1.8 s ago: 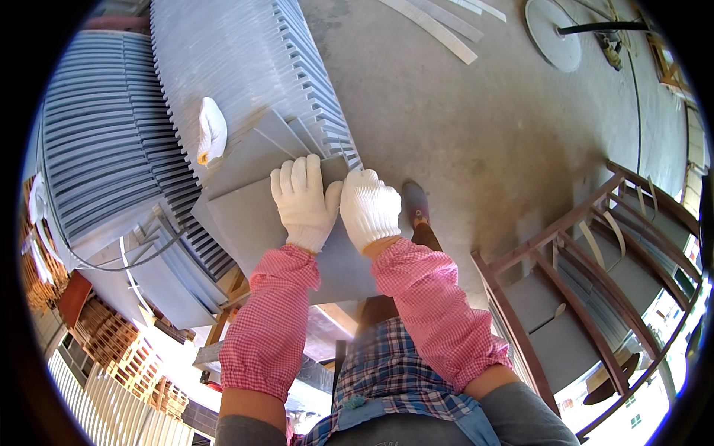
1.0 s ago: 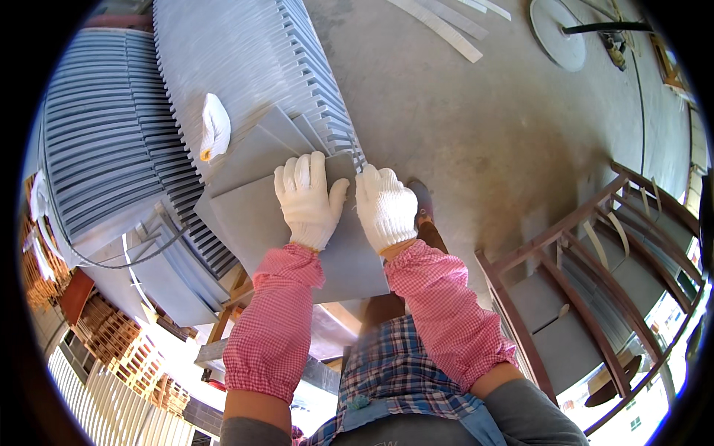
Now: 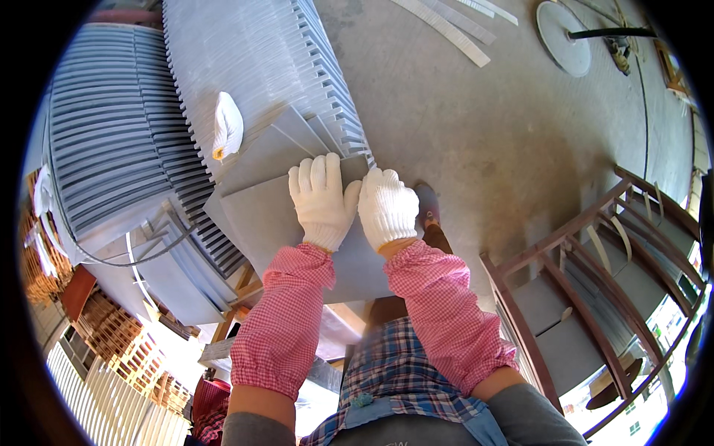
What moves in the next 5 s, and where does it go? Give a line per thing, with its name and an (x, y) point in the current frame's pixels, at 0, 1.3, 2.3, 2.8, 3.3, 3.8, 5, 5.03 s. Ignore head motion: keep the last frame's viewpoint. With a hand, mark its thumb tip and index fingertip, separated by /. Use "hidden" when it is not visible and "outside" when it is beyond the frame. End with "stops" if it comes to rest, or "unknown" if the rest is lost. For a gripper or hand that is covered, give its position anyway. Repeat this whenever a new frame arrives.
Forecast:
gray square panel: (306, 229) (311, 229) (316, 228) (317, 228) (318, 232) (320, 232) stops
small metal knife: (369, 163) hidden (359, 150) (357, 149) (357, 153) (360, 173) (355, 169) (353, 173)
right hand: (368, 188)/(373, 187) (368, 189)/(370, 189) (366, 159)/(355, 161) (365, 160)/(356, 164) (367, 164)/(357, 168) (370, 178)/(363, 183) (363, 177)/(362, 183) (363, 179)/(363, 184)

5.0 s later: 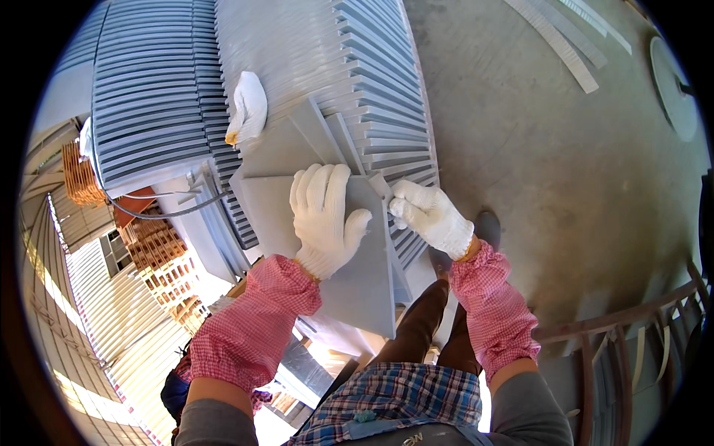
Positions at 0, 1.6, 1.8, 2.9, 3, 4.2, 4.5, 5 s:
gray square panel: (321, 248) (313, 242) (306, 253) (192, 286) (190, 289) (204, 308) stops
small metal knife: (383, 190) (371, 176) (335, 200) (162, 242) (153, 246) (117, 228) (118, 246) (140, 191)
left hand: (363, 208)/(347, 166) (402, 260)/(352, 230) (372, 267)/(339, 242) (189, 299)/(189, 291) (187, 298)/(186, 289) (176, 292)/(183, 280) (179, 289)/(184, 280) (178, 287)/(187, 285)
right hand: (392, 200)/(392, 205) (374, 201)/(379, 207) (339, 229)/(351, 231) (165, 260)/(169, 240) (152, 261)/(155, 243) (106, 215)/(94, 216) (105, 234)/(95, 232) (121, 171)/(115, 164)

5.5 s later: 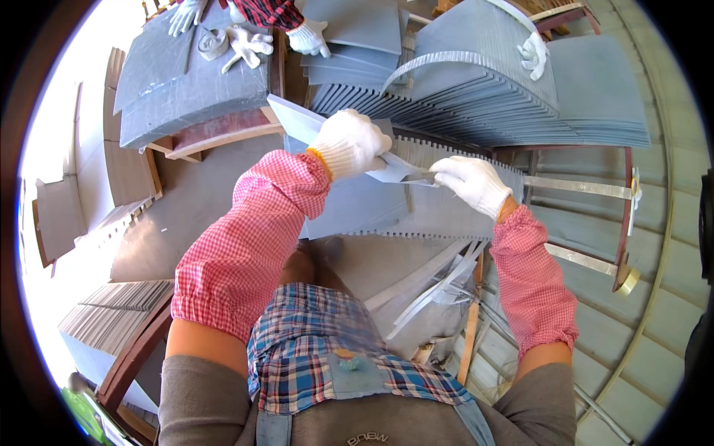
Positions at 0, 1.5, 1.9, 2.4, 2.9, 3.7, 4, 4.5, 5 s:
gray square panel: (338, 145) (344, 151) (343, 156) (349, 174) (350, 164) (341, 164) (333, 160) (239, 159) (192, 182)
small metal knife: (422, 176) (415, 194) (443, 201) (440, 168) (432, 122) (514, 58) (522, 58) hidden hidden
left hand: (377, 163)/(367, 152) (370, 170)/(364, 155) (366, 172)/(356, 158) (357, 170)/(354, 167) (359, 177)/(349, 166) (343, 181)/(340, 173) (325, 177)/(324, 172) (208, 187)/(203, 174) (160, 214)/(156, 205)
right hand: (440, 178)/(435, 172) (428, 179)/(424, 173) (450, 184)/(450, 186) (445, 161)/(445, 169) (440, 132)/(435, 135) (517, 65)/(531, 60) (490, 85)/(503, 70) (342, 80)/(344, 71) (278, 59)/(280, 52)

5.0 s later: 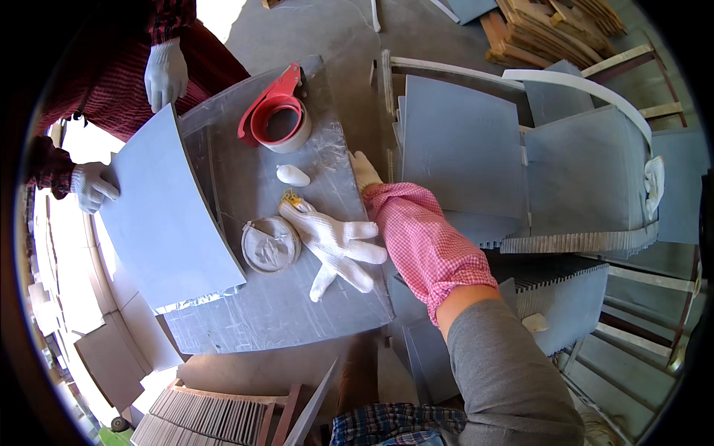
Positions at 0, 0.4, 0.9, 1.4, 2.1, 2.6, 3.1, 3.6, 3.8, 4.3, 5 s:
gray square panel: (310, 410) (308, 395) (317, 388) (349, 410) (501, 399) (504, 398) (502, 393) (513, 388) (497, 397) (508, 389) (489, 404)
orange sanding block: hidden hidden (353, 146) (578, 293) (585, 435) (594, 444) (593, 441) (617, 426) outside (605, 427) (579, 441)
left hand: outside (295, 437)/(288, 429) (302, 435)/(292, 428) (323, 444)/(309, 445) (487, 413)/(474, 405) (514, 395)/(506, 387) (495, 403)/(480, 396) stops
right hand: (344, 181)/(343, 168) (331, 170)/(337, 164) (343, 151)/(339, 154) (536, 257)/(530, 227) (560, 405)/(568, 383) (547, 416)/(580, 397) (548, 410)/(576, 396) (577, 392)/(599, 382) (545, 415)/(571, 402) (562, 398)/(587, 387) (539, 412)/(569, 397)

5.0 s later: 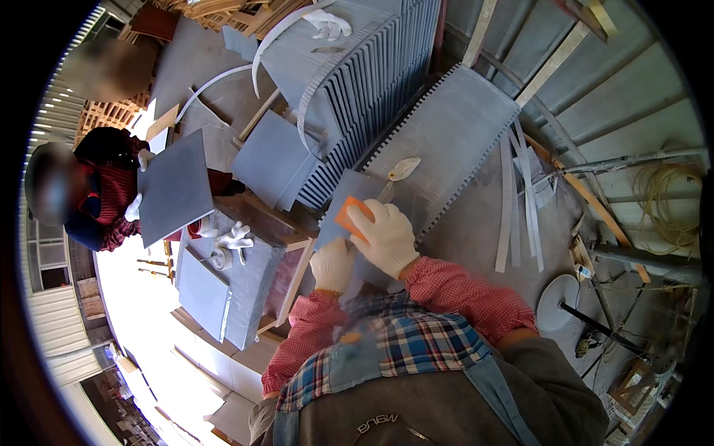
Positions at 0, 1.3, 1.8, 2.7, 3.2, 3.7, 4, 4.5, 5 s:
gray square panel: (359, 248) (376, 233) (373, 232) (369, 227) (371, 226) (370, 226) (369, 225) (366, 222) (373, 223)
orange sanding block: (355, 217) (429, 183) (417, 179) (385, 220) (413, 188) (394, 208) (404, 193) (384, 210) (402, 174)
left hand: (354, 244)/(341, 250) (369, 257)/(376, 231) (368, 258)/(373, 233) (371, 257)/(375, 235) (367, 257)/(372, 232) stops
right hand: (362, 224)/(362, 195) (409, 189)/(443, 176) (398, 187)/(430, 171) (379, 217)/(412, 200) (395, 196)/(430, 183) (384, 212)/(416, 195) (389, 204)/(421, 185) (377, 208)/(406, 186) (386, 186)/(411, 163)

